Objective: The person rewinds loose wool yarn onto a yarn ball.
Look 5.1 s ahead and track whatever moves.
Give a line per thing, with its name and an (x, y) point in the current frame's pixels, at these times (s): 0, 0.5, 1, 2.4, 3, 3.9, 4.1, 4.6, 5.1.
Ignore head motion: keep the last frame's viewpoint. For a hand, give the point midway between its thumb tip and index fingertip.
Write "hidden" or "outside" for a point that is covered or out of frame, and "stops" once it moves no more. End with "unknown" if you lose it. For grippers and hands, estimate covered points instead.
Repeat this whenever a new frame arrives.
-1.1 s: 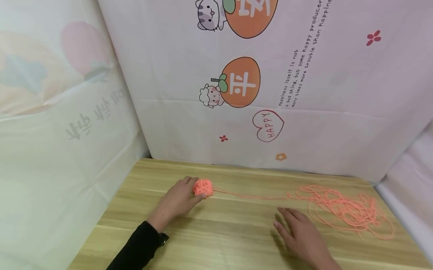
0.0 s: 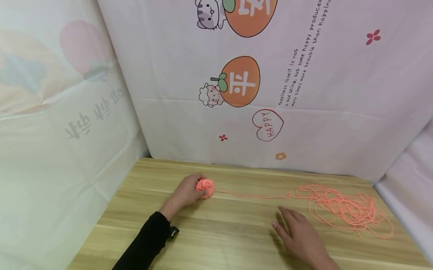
coral yarn ball with trailing yarn: (205, 188) (211, 184) (215, 186) (221, 186) (225, 184) (228, 197) (230, 199) (232, 207) (232, 212)
left hand: (212, 186) (219, 184) (223, 186) (230, 184) (227, 181) (233, 197) (233, 199) (236, 206) (234, 210)
right hand: (280, 216) (281, 215) (281, 209) (241, 199) (239, 204) (241, 193) (242, 188) (238, 184) (237, 184)

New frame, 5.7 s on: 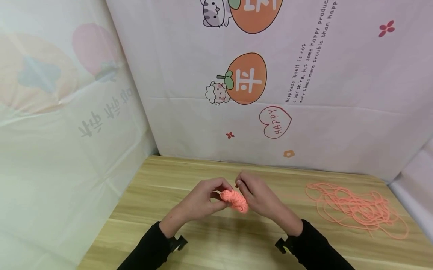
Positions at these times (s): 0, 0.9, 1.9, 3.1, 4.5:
coral yarn ball with trailing yarn: (235, 200) (230, 182) (228, 178) (229, 190) (240, 205)
left hand: (236, 200) (231, 182) (229, 178) (234, 191) (239, 203)
right hand: (241, 185) (236, 189) (240, 207) (236, 191) (243, 180)

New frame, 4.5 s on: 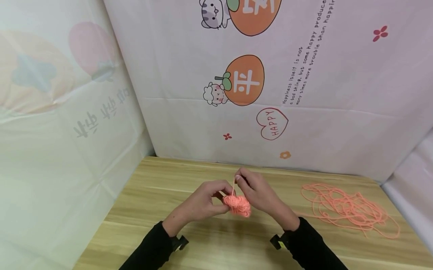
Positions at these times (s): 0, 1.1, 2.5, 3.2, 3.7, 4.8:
coral yarn ball with trailing yarn: (237, 205) (230, 184) (228, 183) (229, 189) (234, 196) (235, 199)
left hand: (237, 204) (229, 186) (228, 183) (231, 191) (233, 196) (234, 198)
right hand: (241, 181) (235, 193) (233, 216) (237, 204) (242, 185) (244, 178)

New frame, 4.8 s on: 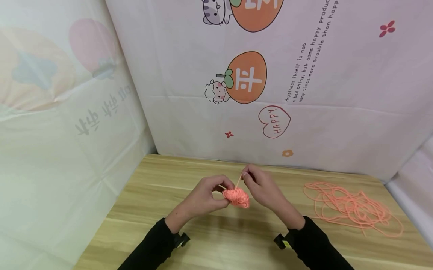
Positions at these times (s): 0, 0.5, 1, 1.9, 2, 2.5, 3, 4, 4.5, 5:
coral yarn ball with trailing yarn: (237, 198) (237, 195) (235, 189) (231, 181) (231, 181) (231, 182) (233, 186) (236, 196) stops
left hand: (235, 197) (236, 195) (233, 190) (229, 183) (229, 182) (230, 183) (232, 187) (235, 196) stops
right hand: (246, 176) (243, 185) (239, 192) (237, 213) (236, 214) (232, 219) (237, 211) (247, 175) (243, 179) (241, 184)

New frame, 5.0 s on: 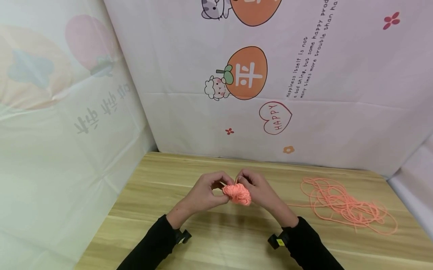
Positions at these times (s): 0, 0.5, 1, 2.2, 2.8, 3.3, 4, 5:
coral yarn ball with trailing yarn: (237, 194) (236, 190) (233, 180) (232, 179) (232, 183) (234, 188) stops
left hand: (236, 193) (234, 190) (230, 183) (230, 182) (232, 185) (233, 189) (236, 193) (234, 190)
right hand: (241, 181) (238, 187) (238, 194) (236, 205) (242, 196) (247, 177) (252, 168) (242, 188)

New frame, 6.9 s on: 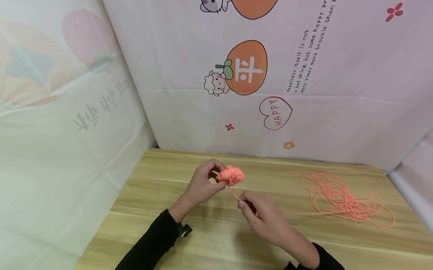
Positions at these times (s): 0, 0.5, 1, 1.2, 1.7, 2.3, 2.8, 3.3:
coral yarn ball with trailing yarn: (231, 175) (234, 182) (240, 194) (240, 195) (240, 192) (236, 180) (234, 176) (233, 176)
left hand: (230, 177) (234, 184) (237, 193) (237, 194) (237, 190) (233, 182) (232, 178) (230, 178)
right hand: (242, 206) (251, 186) (251, 176) (250, 176) (243, 183) (242, 189) (243, 198) (243, 204)

